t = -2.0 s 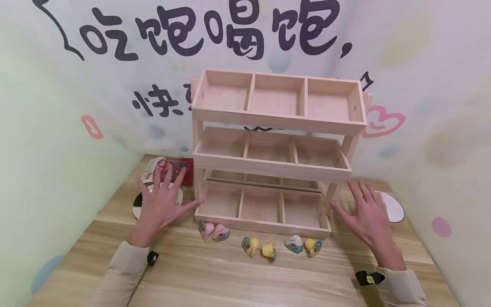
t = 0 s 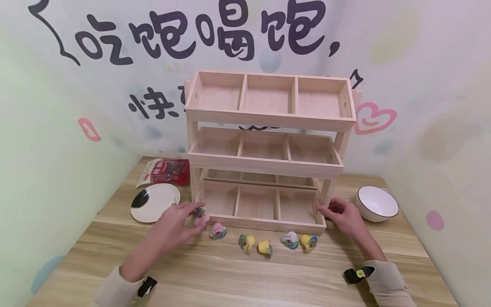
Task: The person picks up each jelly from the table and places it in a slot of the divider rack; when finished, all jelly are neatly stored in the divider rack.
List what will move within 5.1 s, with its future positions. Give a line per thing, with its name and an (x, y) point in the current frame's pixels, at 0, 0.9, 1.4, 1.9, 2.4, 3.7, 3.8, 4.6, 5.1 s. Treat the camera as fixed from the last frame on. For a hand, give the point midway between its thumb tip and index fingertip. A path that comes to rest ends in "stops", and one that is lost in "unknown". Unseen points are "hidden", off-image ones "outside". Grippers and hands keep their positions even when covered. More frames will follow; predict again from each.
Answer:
pink jelly cup: (200, 217) (209, 200) stops
pink jelly cup: (218, 231) (218, 231) (218, 231) (218, 231) (218, 231) (221, 235) (221, 235) (221, 237) (220, 217)
left hand: (204, 214) (214, 199) (214, 204) (211, 205) (217, 205) (226, 232) (225, 235) (224, 237) (223, 219)

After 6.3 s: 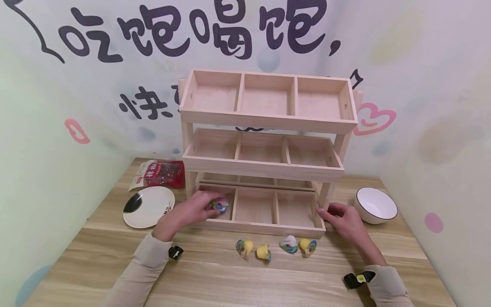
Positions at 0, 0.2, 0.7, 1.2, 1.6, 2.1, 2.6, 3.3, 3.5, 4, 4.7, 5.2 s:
yellow jelly cup: (245, 247) (245, 247) (245, 247) (245, 247) (245, 247) (245, 247) (246, 246) (247, 247) (247, 247) (250, 242) (248, 220) (250, 205)
left hand: (222, 206) (221, 207) (221, 208) (219, 208) (220, 209) (229, 207) (249, 249) (253, 254) (252, 254) (253, 246) (254, 223) (253, 207)

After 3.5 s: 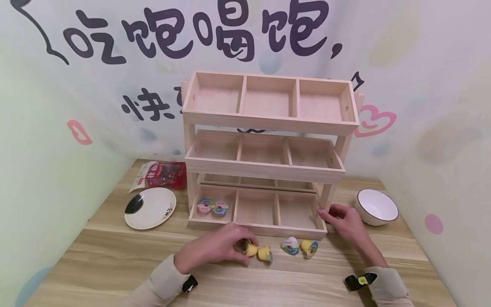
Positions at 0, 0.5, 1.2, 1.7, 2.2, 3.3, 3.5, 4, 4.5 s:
yellow jelly cup: (249, 248) (251, 243) (250, 221) (251, 206) (246, 207) stops
left hand: (253, 255) (254, 247) (256, 224) (255, 209) (250, 208) stops

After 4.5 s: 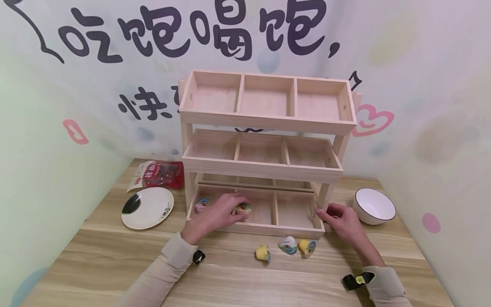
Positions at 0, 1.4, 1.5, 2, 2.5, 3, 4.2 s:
yellow jelly cup: (262, 254) (263, 251) (262, 249) (261, 248) (260, 249) (260, 250) (261, 213)
left hand: (249, 211) (259, 255) (258, 254) (265, 248) (265, 249) (264, 255) (266, 214)

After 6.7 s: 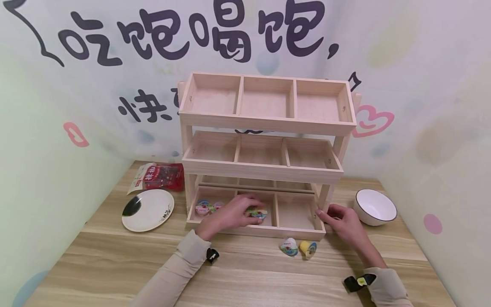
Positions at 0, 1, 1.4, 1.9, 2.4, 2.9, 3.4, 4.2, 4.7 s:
white jelly cup: (288, 247) (288, 247) (289, 248) (286, 254) (283, 254) (288, 252) (288, 250) (290, 252) (298, 243)
left hand: (263, 214) (275, 221) (292, 247) (293, 257) (290, 256) (293, 250) (289, 252) (295, 254) (302, 246)

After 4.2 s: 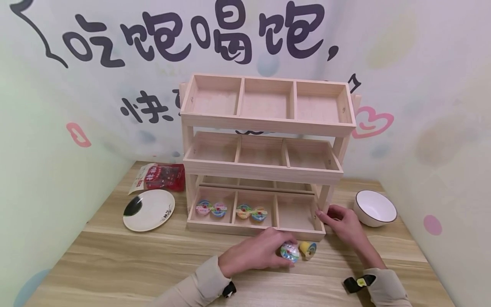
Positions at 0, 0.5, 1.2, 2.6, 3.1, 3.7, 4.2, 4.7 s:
white jelly cup: (290, 252) (298, 243) (297, 219) (287, 215) stops
left hand: (295, 254) (301, 246) (301, 221) (288, 217) (287, 217) (287, 217) (287, 218) (308, 243)

